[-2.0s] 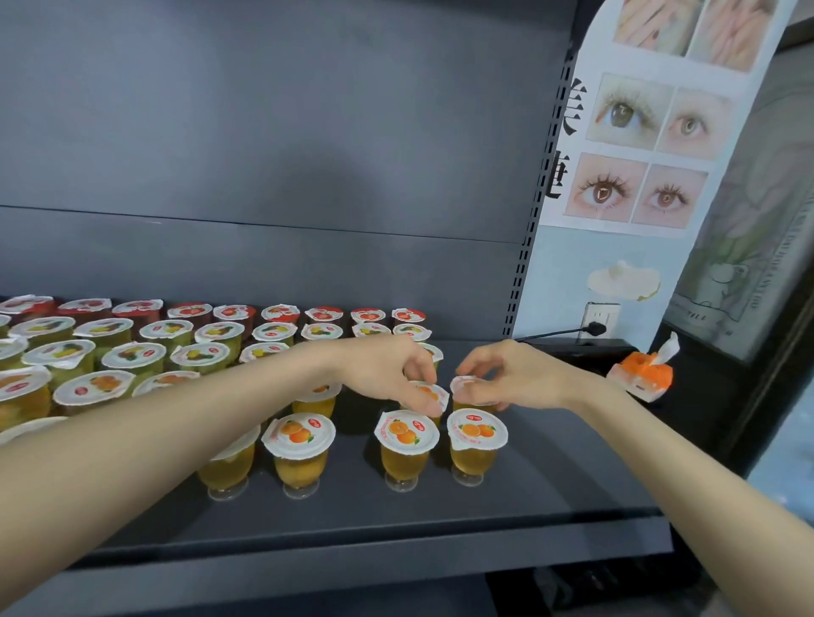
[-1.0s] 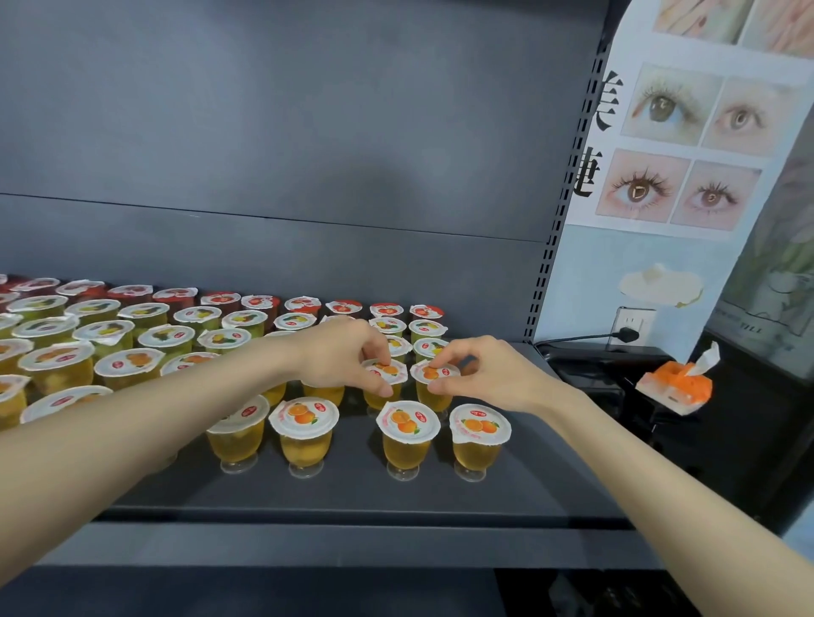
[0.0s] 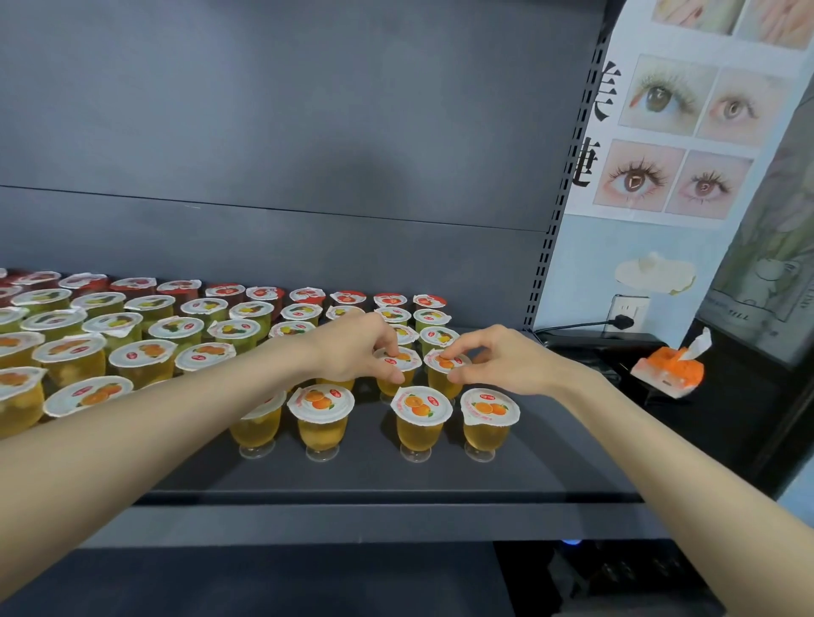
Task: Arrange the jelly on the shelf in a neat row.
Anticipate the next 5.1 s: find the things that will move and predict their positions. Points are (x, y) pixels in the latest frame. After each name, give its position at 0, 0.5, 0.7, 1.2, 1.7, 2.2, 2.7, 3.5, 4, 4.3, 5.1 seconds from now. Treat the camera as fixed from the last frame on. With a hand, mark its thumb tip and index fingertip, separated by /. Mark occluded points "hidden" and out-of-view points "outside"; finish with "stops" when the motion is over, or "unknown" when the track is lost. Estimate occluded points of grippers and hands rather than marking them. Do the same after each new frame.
orange jelly cup: (420, 419) (420, 419) (421, 418) (405, 414) (404, 413) (404, 411) (405, 411) (407, 412) (406, 412) (398, 419) (398, 419)
orange jelly cup: (487, 420) (487, 420) (487, 420) (464, 414) (459, 412) (459, 412) (461, 413) stops
left hand: (408, 371)/(400, 356) (428, 371)/(421, 347) (447, 431)/(447, 367) (412, 438)/(418, 398) (396, 449)/(410, 402) (390, 450)/(402, 401) (394, 449)/(401, 403) (390, 453)/(398, 404) (389, 454)/(398, 406) (400, 436)/(399, 394) outside
right hand: (444, 368)/(433, 357) (467, 365)/(461, 351) (470, 413)/(471, 378) (456, 437)/(446, 400) (451, 441)/(445, 396) (451, 442)/(451, 395) (451, 439)/(454, 395) (450, 442)/(450, 397) (451, 442)/(455, 396) (448, 441)/(468, 378) (113, 408)/(129, 312)

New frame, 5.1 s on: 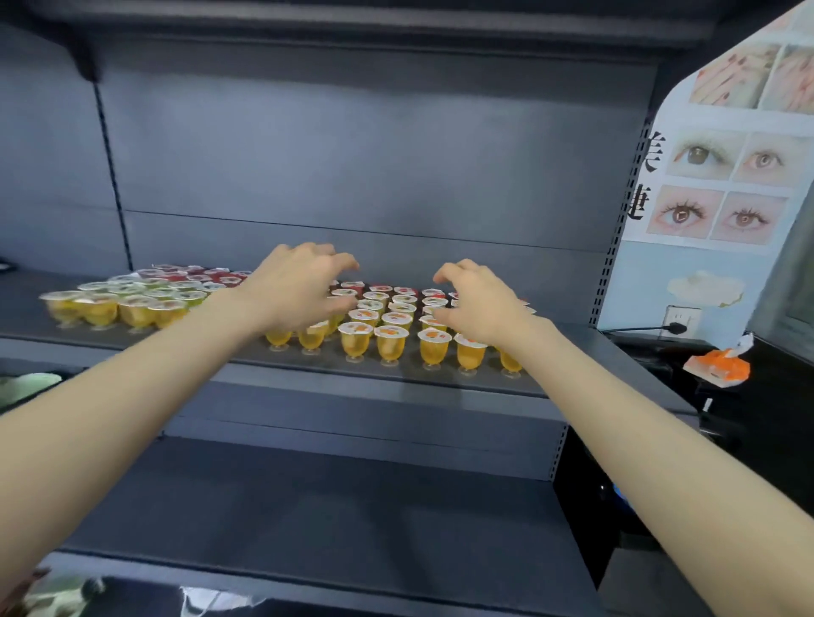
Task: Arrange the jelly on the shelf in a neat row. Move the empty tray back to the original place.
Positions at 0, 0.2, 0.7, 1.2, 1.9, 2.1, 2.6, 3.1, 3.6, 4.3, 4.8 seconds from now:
left hand: (361, 292)/(360, 260) (251, 314)/(258, 275) (101, 433)/(122, 387) (132, 616)/(149, 578) outside outside outside unknown
right hand: (435, 305)/(433, 273) (349, 322)/(353, 286) (204, 441)/(226, 404) outside/(248, 598) outside outside outside outside unknown

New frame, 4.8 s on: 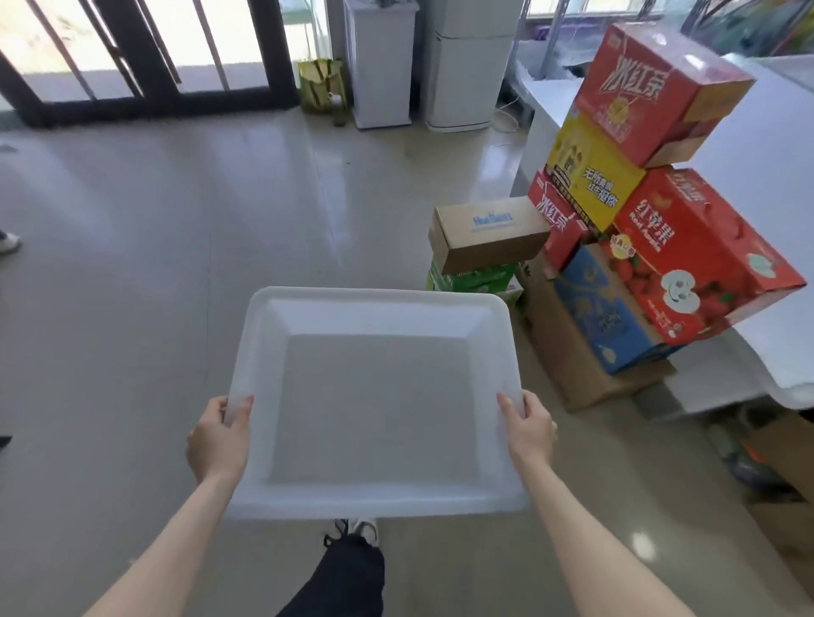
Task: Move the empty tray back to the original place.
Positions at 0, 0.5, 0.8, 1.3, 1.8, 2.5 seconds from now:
white plastic tray: (378, 405) (426, 214) (463, 163) (491, 140) (515, 166) (516, 181)
left hand: (243, 395)/(239, 407) (341, 189)/(334, 200) (392, 135)/(385, 144) (456, 109)/(448, 115) (485, 139)/(481, 143) (487, 151)/(484, 153)
right hand: (501, 393)/(506, 409) (513, 221)/(517, 232) (539, 183)/(535, 189) (537, 182)/(530, 182) (542, 210)/(539, 210) (538, 227)/(538, 233)

